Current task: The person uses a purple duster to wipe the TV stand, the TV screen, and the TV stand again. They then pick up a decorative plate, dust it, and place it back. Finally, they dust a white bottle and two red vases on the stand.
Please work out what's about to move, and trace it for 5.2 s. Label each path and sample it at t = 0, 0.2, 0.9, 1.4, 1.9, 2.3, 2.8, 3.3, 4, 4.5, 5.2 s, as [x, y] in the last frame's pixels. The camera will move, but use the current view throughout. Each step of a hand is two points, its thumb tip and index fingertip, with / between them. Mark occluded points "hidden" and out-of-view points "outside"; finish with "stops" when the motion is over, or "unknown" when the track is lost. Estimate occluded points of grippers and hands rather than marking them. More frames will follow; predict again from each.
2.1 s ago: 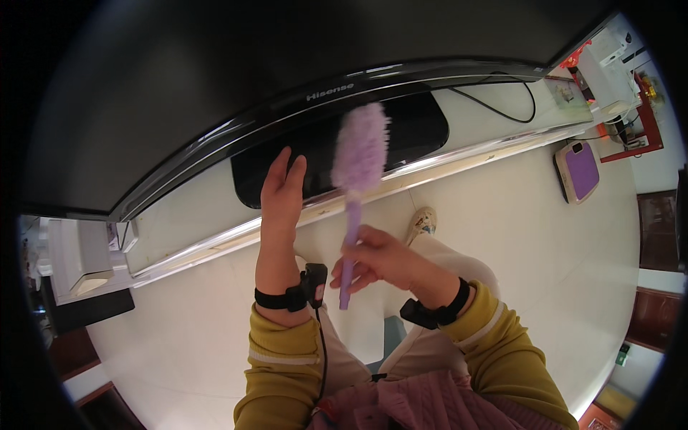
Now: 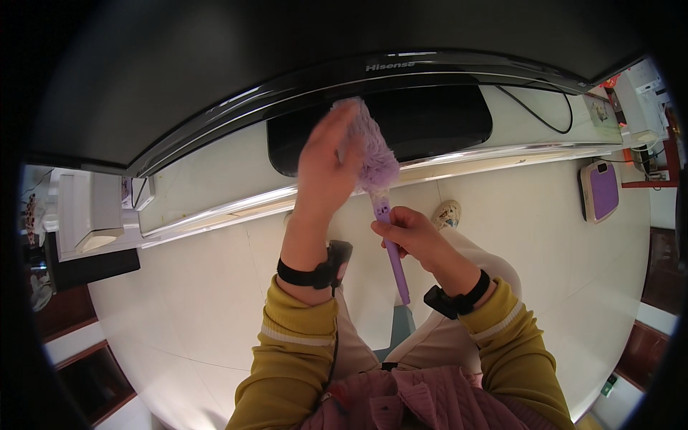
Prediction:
purple duster: [378, 187] [379, 185] [392, 185] [454, 155] [378, 139] [362, 119] [342, 156] [454, 139] [458, 144] [417, 159] [349, 170]
left hand: [358, 145]/[351, 115] [367, 159]/[363, 132] [359, 161]/[358, 152] [320, 139]/[296, 125] [295, 128]/[278, 125] [276, 132]/[263, 131] [267, 133]/[255, 133] [300, 125]/[283, 125] [321, 124]/[301, 119] [338, 132]/[322, 121] [341, 138]/[335, 134]
right hand: [373, 224]/[381, 231] [377, 223]/[385, 225] [386, 217]/[402, 218] [436, 172]/[437, 176] [378, 159]/[378, 161] [361, 135]/[365, 137] [349, 173]/[353, 172] [452, 156]/[451, 160] [443, 163]/[440, 166] [418, 179]/[420, 185] [403, 126]/[401, 111]

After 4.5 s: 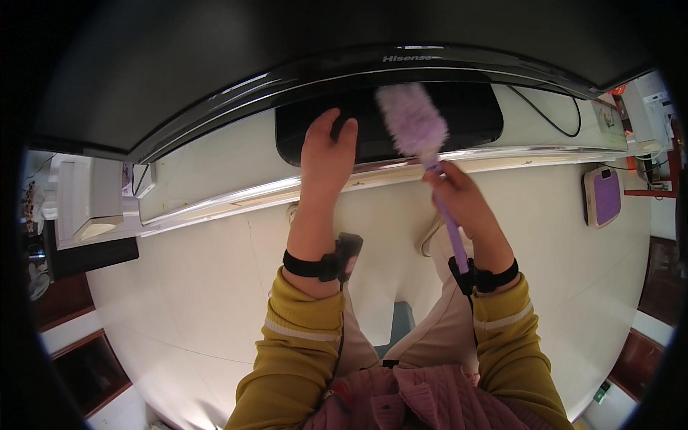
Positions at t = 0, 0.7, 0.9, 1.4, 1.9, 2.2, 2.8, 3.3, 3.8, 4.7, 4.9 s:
purple duster: [427, 154] [357, 162] [356, 159] [356, 156] [357, 156] [356, 156] [397, 164] [474, 148] [456, 160] [420, 166] [474, 157]
left hand: [348, 123]/[332, 112] [351, 130]/[344, 125] [344, 128]/[337, 133] [344, 124]/[336, 130] [345, 124]/[336, 129] [345, 124]/[336, 130] [385, 139]/[377, 131] [308, 111]/[296, 109] [282, 114]/[279, 114] [390, 152]/[397, 117] [423, 174]/[439, 143]
right hand: [428, 175]/[428, 180] [415, 120]/[413, 105] [416, 106]/[408, 88] [414, 106]/[403, 86] [414, 99]/[406, 84] [406, 102]/[395, 89] [396, 210]/[408, 161] [464, 169]/[466, 149] [439, 181]/[439, 168] [436, 207]/[423, 182] [482, 182]/[483, 165]

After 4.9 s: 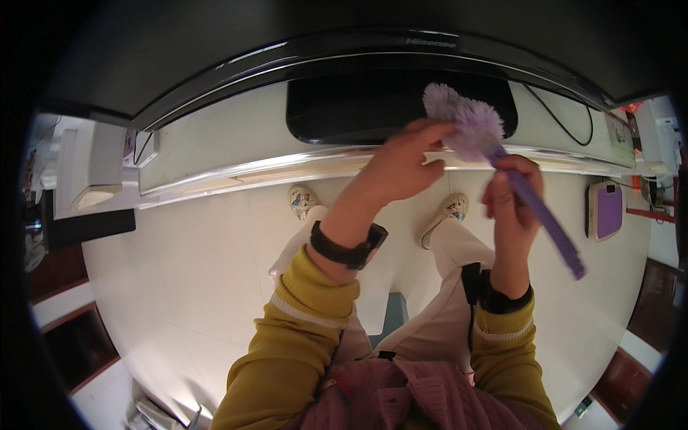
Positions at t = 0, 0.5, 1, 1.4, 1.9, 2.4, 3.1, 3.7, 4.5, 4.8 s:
purple duster: [489, 148] [492, 180] [490, 167] [529, 169] [517, 168] [505, 173] [487, 170] [504, 171] [464, 186] [512, 173]
left hand: [434, 162]/[453, 132] [379, 119]/[390, 105] [372, 110]/[379, 105] [420, 130]/[421, 124] [453, 154]/[452, 148] [464, 179]/[456, 167] [439, 180]/[434, 154] [441, 180]/[434, 157] stops
right hand: [495, 175]/[496, 158] [538, 167]/[521, 178] [508, 156]/[504, 166] [543, 163]/[538, 167] [535, 170]/[528, 175] [507, 172]/[509, 180] [500, 176]/[496, 181] [522, 177]/[515, 181] [485, 178]/[476, 185] [512, 167]/[503, 169]

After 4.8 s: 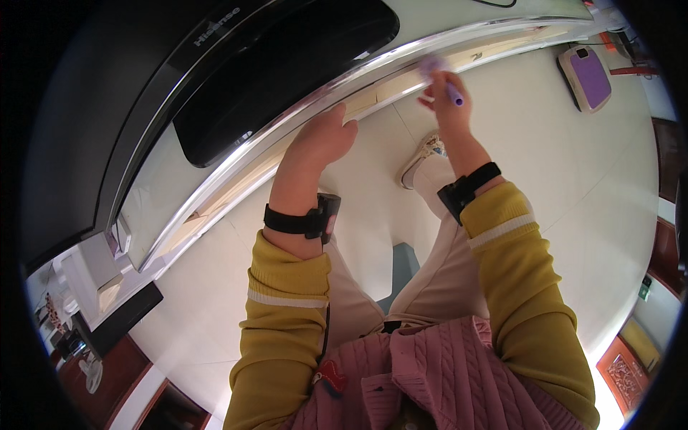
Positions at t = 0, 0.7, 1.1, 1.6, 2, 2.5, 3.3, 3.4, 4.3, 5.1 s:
purple duster: [439, 73] [389, 98] [406, 79] [441, 63] [508, 35] [350, 51] [293, 80] [285, 88] [354, 57] [307, 90]
left hand: [354, 122]/[340, 106] [367, 121]/[354, 102] [367, 116]/[352, 97] [369, 111]/[353, 92] [361, 81]/[361, 64] [289, 71]/[272, 56] [252, 83]/[239, 77] [251, 82]/[236, 75] [255, 77]/[243, 72] [264, 72]/[253, 66]
right hand: [434, 68]/[427, 75] [426, 69]/[412, 90] [451, 55]/[431, 76] [486, 54]/[472, 66] [499, 50]/[504, 49] [373, 88]/[364, 51] [335, 106]/[316, 79] [329, 117]/[312, 93] [356, 100]/[349, 81] [334, 140]/[326, 114]

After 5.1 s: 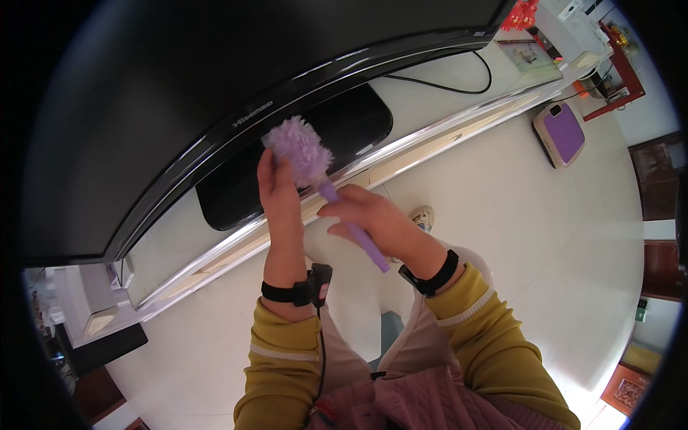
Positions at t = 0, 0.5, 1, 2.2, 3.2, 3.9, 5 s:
purple duster: [319, 181] [315, 183] [291, 189] [258, 154] hidden [85, 239] [137, 164]
left hand: [282, 157]/[271, 148] [277, 162]/[260, 153] [248, 170]/[232, 166] [276, 156]/[285, 133] unknown
right hand: [338, 223]/[333, 202] [338, 218]/[329, 198] [318, 227]/[306, 206] [356, 269]/[333, 209] unknown

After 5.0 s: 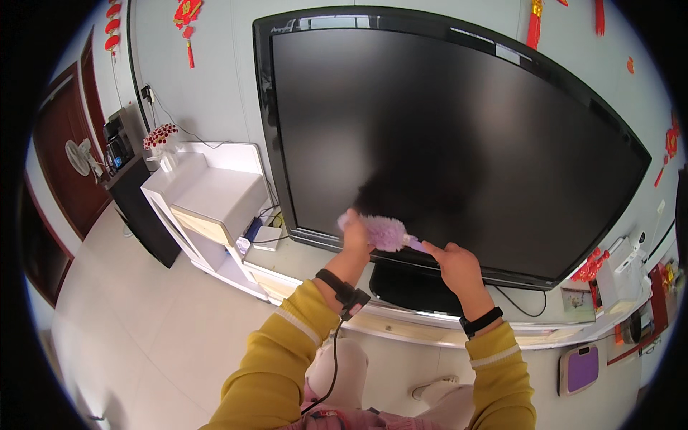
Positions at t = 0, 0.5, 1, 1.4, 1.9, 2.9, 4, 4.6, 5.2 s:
purple duster: [402, 239] [454, 190] [452, 194] [455, 244] [573, 176] [560, 173] [557, 242] [547, 252] [524, 253]
left hand: [350, 208]/[356, 217] [395, 162]/[380, 160] [418, 182]/[398, 182] [424, 235]/[415, 234] [470, 173]/[440, 156] [537, 171]/[530, 135] [492, 204]/[488, 173] [481, 222]/[474, 189] [473, 231]/[466, 196]
right hand: [446, 259]/[428, 244] [492, 231]/[487, 208] [487, 236]/[483, 211] [497, 260]/[483, 245] [553, 223]/[564, 208] [556, 228]/[570, 207] [526, 268]/[540, 260] [520, 278]/[534, 272] [505, 288]/[521, 275]

